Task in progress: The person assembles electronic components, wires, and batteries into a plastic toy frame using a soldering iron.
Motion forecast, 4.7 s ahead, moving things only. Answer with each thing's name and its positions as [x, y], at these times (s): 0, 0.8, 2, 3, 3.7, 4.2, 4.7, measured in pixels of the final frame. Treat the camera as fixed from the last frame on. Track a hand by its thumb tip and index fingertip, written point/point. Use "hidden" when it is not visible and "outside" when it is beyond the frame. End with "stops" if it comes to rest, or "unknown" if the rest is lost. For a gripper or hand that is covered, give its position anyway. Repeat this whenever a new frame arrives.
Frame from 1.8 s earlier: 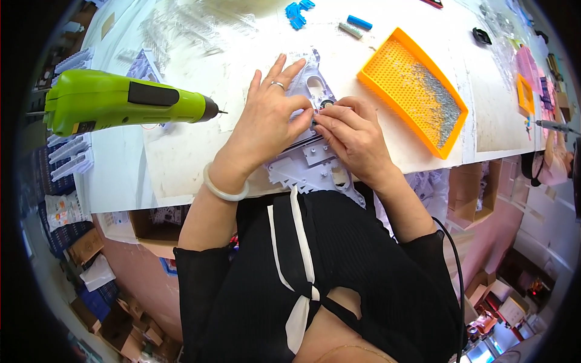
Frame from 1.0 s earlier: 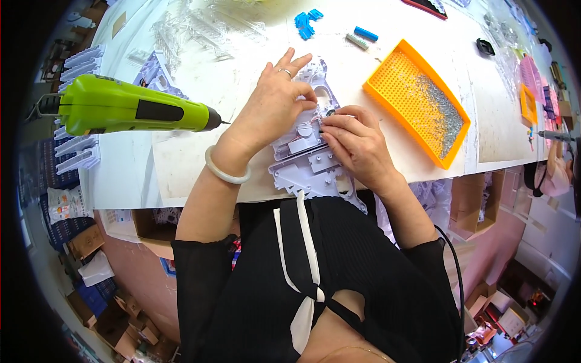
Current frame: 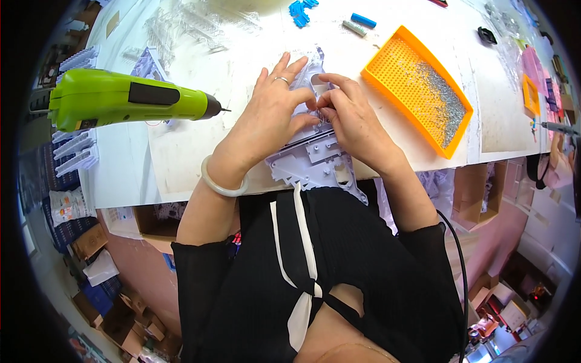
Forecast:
left hand: [311, 120]/[307, 107] [307, 105]/[304, 102] [305, 97]/[302, 95] [306, 101]/[308, 98] stops
right hand: [325, 112]/[326, 106] [326, 127]/[322, 119] [322, 128]/[328, 121] [320, 113]/[323, 108] [324, 114]/[326, 106] [324, 118]/[325, 111] [325, 122]/[324, 111]

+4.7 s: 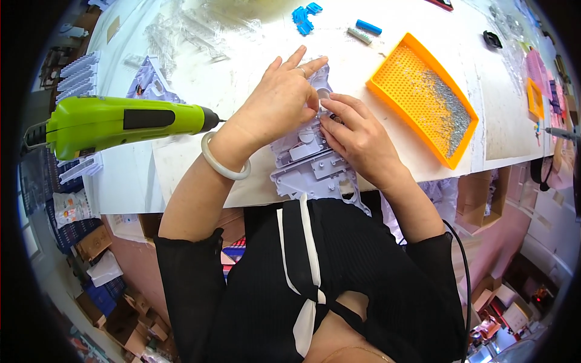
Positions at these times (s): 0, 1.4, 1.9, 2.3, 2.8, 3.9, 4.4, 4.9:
left hand: [311, 112]/[311, 110] [309, 108]/[314, 106] [310, 108]/[313, 107] [300, 142]/[295, 113] [316, 166]/[296, 133] [299, 206]/[276, 156] [271, 143]/[265, 122] [285, 129]/[286, 107]
right hand: [330, 133]/[329, 121] [328, 120]/[328, 116] [330, 119]/[326, 111] [365, 126]/[360, 113] [361, 127]/[351, 120] [387, 140]/[368, 125] [406, 59]/[406, 41] [301, 29]/[310, 23]

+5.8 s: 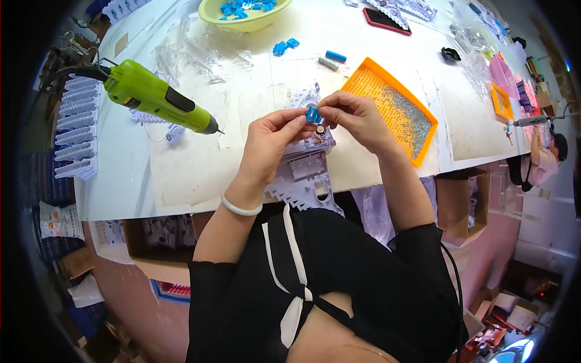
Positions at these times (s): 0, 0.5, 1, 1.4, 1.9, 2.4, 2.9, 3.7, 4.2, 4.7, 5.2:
lavender toy gun shell half with battery compartment: [304, 180] [304, 180] [304, 180] [304, 180] [304, 180] [304, 180] [304, 180] [302, 182] [306, 183] [312, 178] [313, 171]
left hand: [304, 124]/[306, 114] [291, 130]/[294, 121] [296, 120]/[302, 111] [303, 121]/[308, 112] [311, 120]/[311, 120] [306, 120]/[307, 118] [310, 119]/[309, 114] [312, 116]/[309, 114] [315, 118]/[310, 114] [314, 118]/[310, 105] [292, 198]/[276, 157]
right hand: [322, 113]/[315, 111] [320, 118]/[317, 113] [321, 117]/[318, 113] [323, 119]/[318, 112] [336, 136]/[333, 128] [334, 136]/[333, 131] [334, 136]/[334, 131] [334, 198]/[319, 175] [331, 189]/[318, 171] [328, 175]/[323, 157] [333, 166]/[323, 151]

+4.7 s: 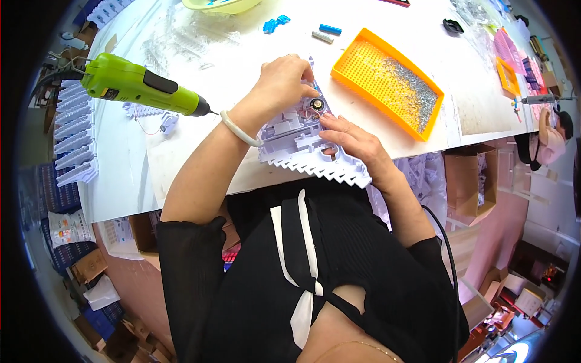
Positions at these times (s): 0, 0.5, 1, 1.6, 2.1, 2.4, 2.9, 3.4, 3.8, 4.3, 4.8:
lavender toy gun shell half with speaker and wires: [301, 107] [301, 107] [301, 107] [301, 107] [301, 108] [298, 107] [300, 101] [298, 98] [298, 96] [294, 100] [296, 107]
lavender toy gun shell half with battery compartment: [313, 156] [313, 148] [314, 150] [301, 121] [296, 102] [295, 101] [299, 98] [299, 97] [299, 96] [297, 99] [303, 108]
left hand: [312, 94]/[308, 80] [293, 178]/[272, 136] [272, 161]/[276, 147] [273, 158]/[265, 130] [265, 157]/[269, 139] [266, 151]/[268, 127] [262, 143]/[267, 120] [262, 141]/[265, 117] [262, 140]/[265, 116] [275, 115]/[263, 108] [292, 120]/[289, 104]
right hand: [331, 152]/[324, 133] [334, 143]/[323, 127] [342, 137]/[337, 107] [315, 145]/[315, 116] [316, 121]/[327, 88] [317, 113]/[323, 88] [320, 100]/[324, 84] [333, 125]/[321, 94] [335, 120]/[325, 104] [336, 120]/[325, 105] [344, 124]/[338, 100]

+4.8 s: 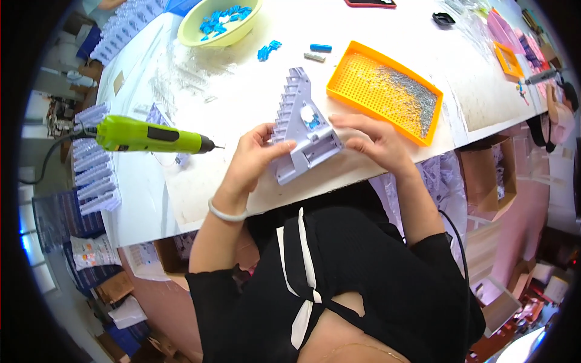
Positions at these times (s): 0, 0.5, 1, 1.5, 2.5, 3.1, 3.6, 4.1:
lavender toy gun shell half with speaker and wires: [300, 129] [308, 147] [295, 146] [295, 141] [291, 140] stops
lavender toy gun shell half with battery compartment: [301, 132] [310, 151] [297, 148] [298, 143] [294, 142] [292, 142] stops
small blue plastic trigger: [312, 123] [324, 146] [311, 138] [310, 131] [311, 129] [310, 130] [304, 125] [305, 124]
silver AA battery: [314, 56] [314, 56] [314, 58] [314, 102] [305, 153] [306, 150] [311, 143] [311, 144]
blue AA battery: [320, 48] [320, 48] [320, 48] [320, 48] [320, 48] [320, 48] [314, 50] [325, 148]
left hand: [293, 144]/[290, 129] [295, 168]/[291, 147] [295, 147]/[297, 141] [291, 141]/[294, 136] [294, 143]/[294, 136] [293, 143]/[294, 137] [290, 139]/[291, 132] [290, 140]/[289, 133]
right hand: [342, 142]/[333, 119] [316, 120]/[308, 107] [315, 53]/[316, 50] [318, 100]/[320, 91] [304, 166]/[306, 161] [311, 167]/[307, 159] [324, 54]/[321, 48] [331, 148]/[332, 137]

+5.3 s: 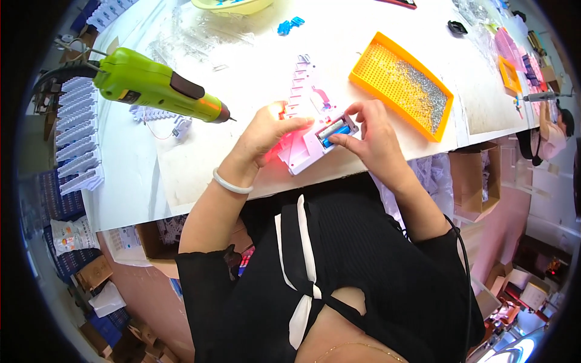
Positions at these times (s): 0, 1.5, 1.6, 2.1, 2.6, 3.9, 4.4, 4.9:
lavender toy gun shell half with speaker and wires: [306, 118] [332, 121] [334, 122] [338, 130] [342, 128] [306, 138] [312, 116] [314, 136]
lavender toy gun shell half with battery compartment: [306, 121] [333, 128] [334, 128] [341, 141] [345, 139] [306, 141] [312, 118] [314, 139]
small blue plastic trigger: [325, 106] [347, 128] [349, 129] [352, 143] [353, 143] [322, 129] [325, 130] [328, 131]
silver AA battery: [331, 130] hidden hidden hidden hidden [323, 152] stops
blue AA battery: [337, 136] [337, 162] [337, 163] [338, 168] hidden [325, 160] stops
green electric screwdriver: [160, 87] [160, 87] [160, 87] [160, 87] [160, 87] [160, 87] [97, 142] [473, 28]
left hand: [311, 122]/[311, 108] [325, 145]/[323, 121] [326, 147]/[323, 122] [325, 155]/[319, 127] [323, 157]/[322, 129] [306, 141]/[306, 123] [298, 124]/[301, 100] [317, 145]/[316, 93]
right hand: [334, 138]/[349, 106] [341, 166]/[336, 135] [341, 168]/[336, 135] [340, 173]/[337, 134] [343, 172]/[338, 129] [214, 90]/[212, 32] [113, 176]/[96, 138] [443, 21]/outside

